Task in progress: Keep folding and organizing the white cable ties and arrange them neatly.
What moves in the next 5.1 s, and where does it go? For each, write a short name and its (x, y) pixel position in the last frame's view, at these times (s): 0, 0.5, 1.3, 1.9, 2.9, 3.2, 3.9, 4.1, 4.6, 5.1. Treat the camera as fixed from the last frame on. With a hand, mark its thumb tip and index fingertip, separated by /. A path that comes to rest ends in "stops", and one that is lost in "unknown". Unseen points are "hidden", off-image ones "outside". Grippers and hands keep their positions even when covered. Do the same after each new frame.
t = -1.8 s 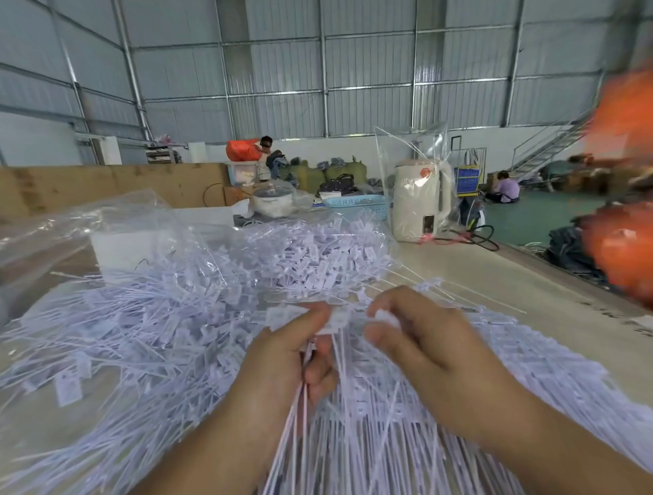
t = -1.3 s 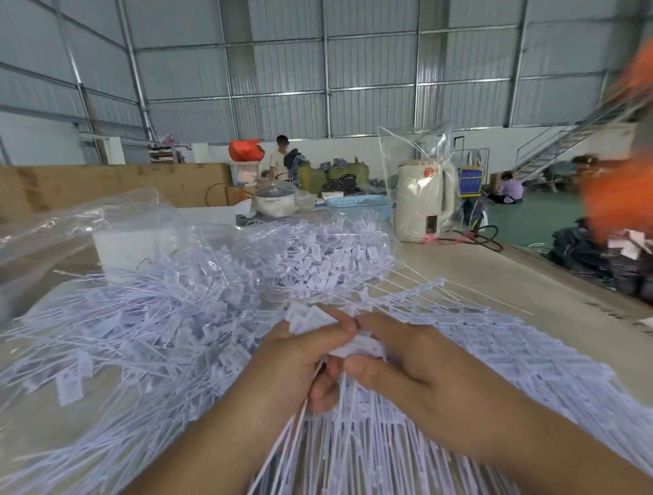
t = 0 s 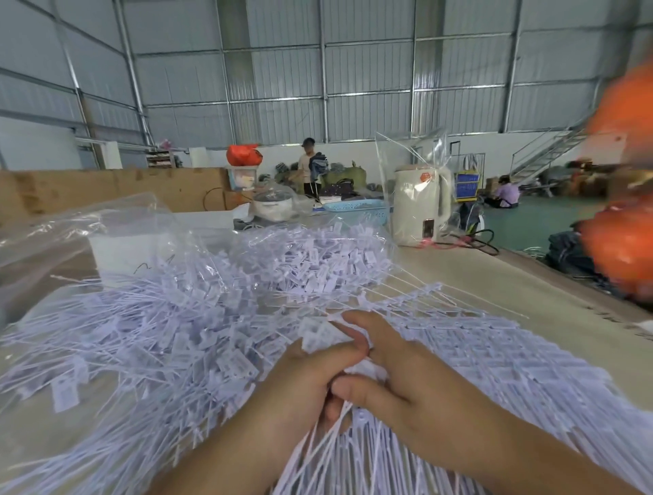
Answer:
bundle of white tag cable ties: (337, 362) (343, 356) (338, 346) (353, 364) (332, 352) (345, 361) (302, 340) (301, 334) (227, 320) hidden
right hand: (329, 378)/(327, 306) (335, 379)/(331, 322) (357, 352)/(381, 379) (349, 392)/(360, 282) (378, 327)/(373, 330) (367, 332)/(361, 312) (287, 413)/(296, 423) (279, 399)/(272, 418) (271, 350)/(270, 365) (323, 340)/(328, 333)

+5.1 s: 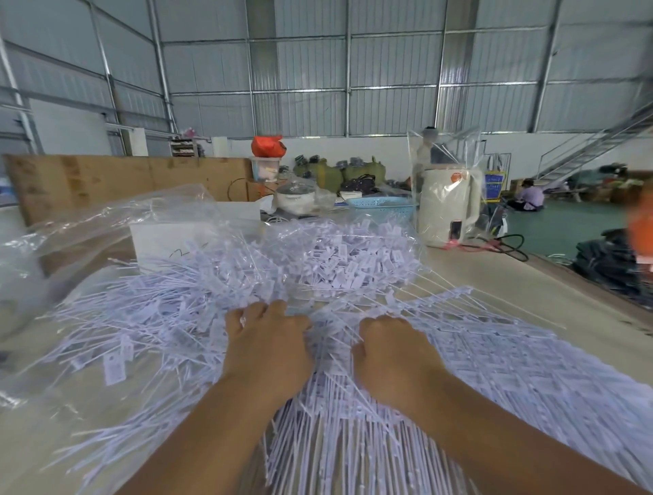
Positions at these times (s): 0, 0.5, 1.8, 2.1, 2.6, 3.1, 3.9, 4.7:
strips of white tag cable ties: (342, 325) (350, 293) (373, 324) (387, 279) (369, 293) (339, 279) (366, 262) (395, 286)
left hand: (302, 334)/(311, 309) (292, 294)/(307, 317) (338, 314)/(310, 300) (341, 293)/(317, 306) (361, 287)/(374, 297) (343, 275)/(361, 287) (353, 292)/(375, 334) (366, 325)/(313, 343)
right hand: (359, 337)/(363, 330) (412, 314)/(408, 325) (398, 331)/(395, 316) (462, 286)/(451, 277) (408, 333)/(385, 323) (400, 355)/(348, 285) (371, 338)/(386, 279) (473, 286)/(476, 323)

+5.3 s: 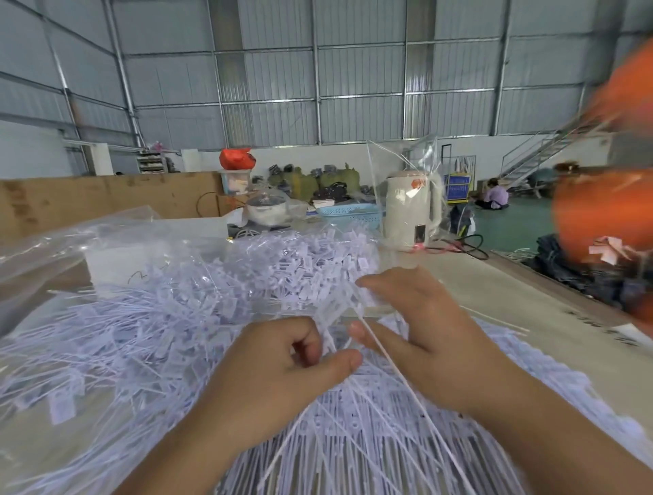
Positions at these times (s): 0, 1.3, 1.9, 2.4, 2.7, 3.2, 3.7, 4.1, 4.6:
strips of white tag cable ties: (345, 314) (353, 307) (355, 344) (348, 369) (345, 377) (347, 362) (347, 348) (348, 370) (353, 382)
left hand: (358, 360)/(313, 364) (292, 301)/(282, 342) (329, 341)/(333, 349) (347, 363)/(346, 347) (356, 371)/(350, 358) (342, 334)/(344, 366) (279, 303)/(271, 315) (348, 327)/(361, 362) (358, 352)/(374, 363)
right hand: (350, 320)/(350, 276) (415, 254)/(415, 260) (373, 331)/(387, 338) (352, 380)/(368, 381) (342, 387)/(340, 383) (343, 363)/(378, 380) (356, 353)/(397, 382) (348, 377)/(379, 396) (355, 387)/(385, 405)

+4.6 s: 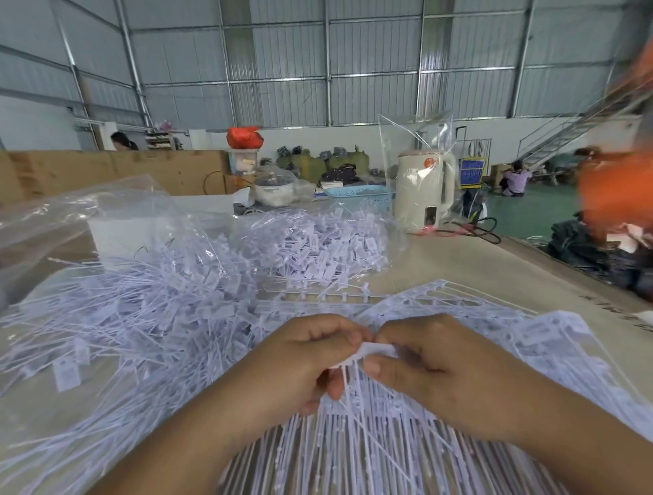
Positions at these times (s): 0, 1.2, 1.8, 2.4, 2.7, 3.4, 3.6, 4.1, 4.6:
strips of white tag cable ties: (357, 357) (370, 361) (362, 343) (359, 350) (362, 359) (356, 324) (352, 323) (347, 348) (350, 336)
left hand: (363, 327)/(380, 339) (376, 336)/(375, 352) (362, 330)/(372, 328) (354, 307)/(363, 323) (375, 337)/(376, 342) (356, 304)/(366, 296) (349, 299)/(361, 297) (367, 335)/(361, 333) (371, 323)/(355, 315)
right hand: (359, 362)/(390, 382) (344, 372)/(344, 283) (357, 340)/(373, 356) (349, 364)/(340, 307) (346, 370)/(342, 293) (363, 317)/(419, 348) (386, 301)/(412, 326) (351, 368)/(345, 298) (360, 334)/(408, 366)

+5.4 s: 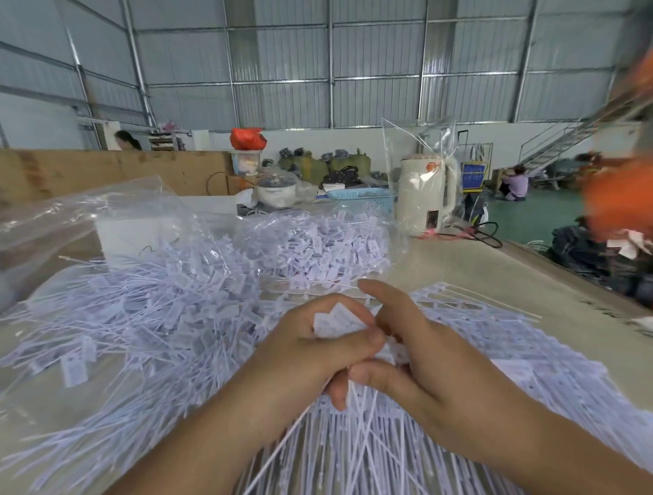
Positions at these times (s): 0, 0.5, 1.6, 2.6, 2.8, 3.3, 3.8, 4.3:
strips of white tag cable ties: (355, 349) (349, 349) (357, 347) (355, 328) (356, 325) (364, 342) (354, 339) (359, 329)
left hand: (384, 335)/(377, 335) (355, 329)/(354, 328) (370, 320)/(370, 320) (354, 296)/(347, 296) (347, 291)/(345, 294) (378, 323)/(370, 318) (358, 323)/(350, 309) (361, 312)/(360, 302)
right hand: (356, 376)/(351, 279) (372, 358)/(424, 372) (363, 359)/(353, 285) (374, 323)/(429, 352) (366, 313)/(424, 349) (363, 348)/(356, 314) (371, 351)/(401, 372) (415, 301)/(412, 310)

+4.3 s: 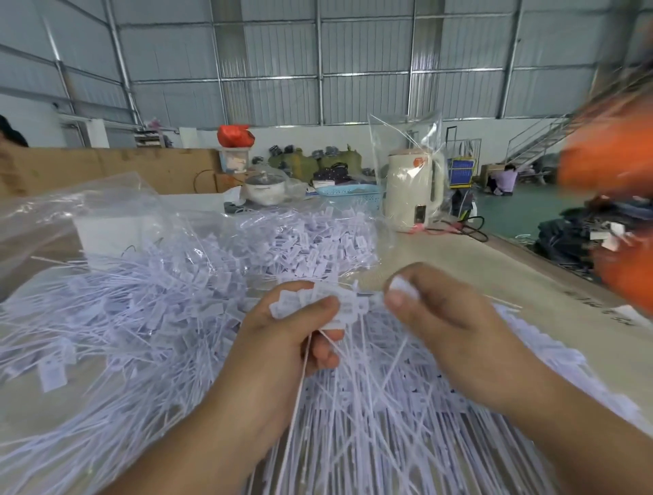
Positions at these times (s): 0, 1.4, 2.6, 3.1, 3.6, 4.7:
strips of white tag cable ties: (339, 322) (343, 325) (351, 343) (382, 328) (380, 335) (221, 323)
left hand: (341, 305)/(339, 295) (351, 318)/(347, 305) (346, 283)/(375, 286) (416, 399)/(402, 336) (405, 368)/(412, 344) (211, 297)/(203, 316)
right hand: (393, 292)/(392, 302) (348, 323)/(348, 294) (328, 341)/(315, 311) (371, 294)/(361, 276) (354, 300)/(371, 230) (313, 401)/(311, 348)

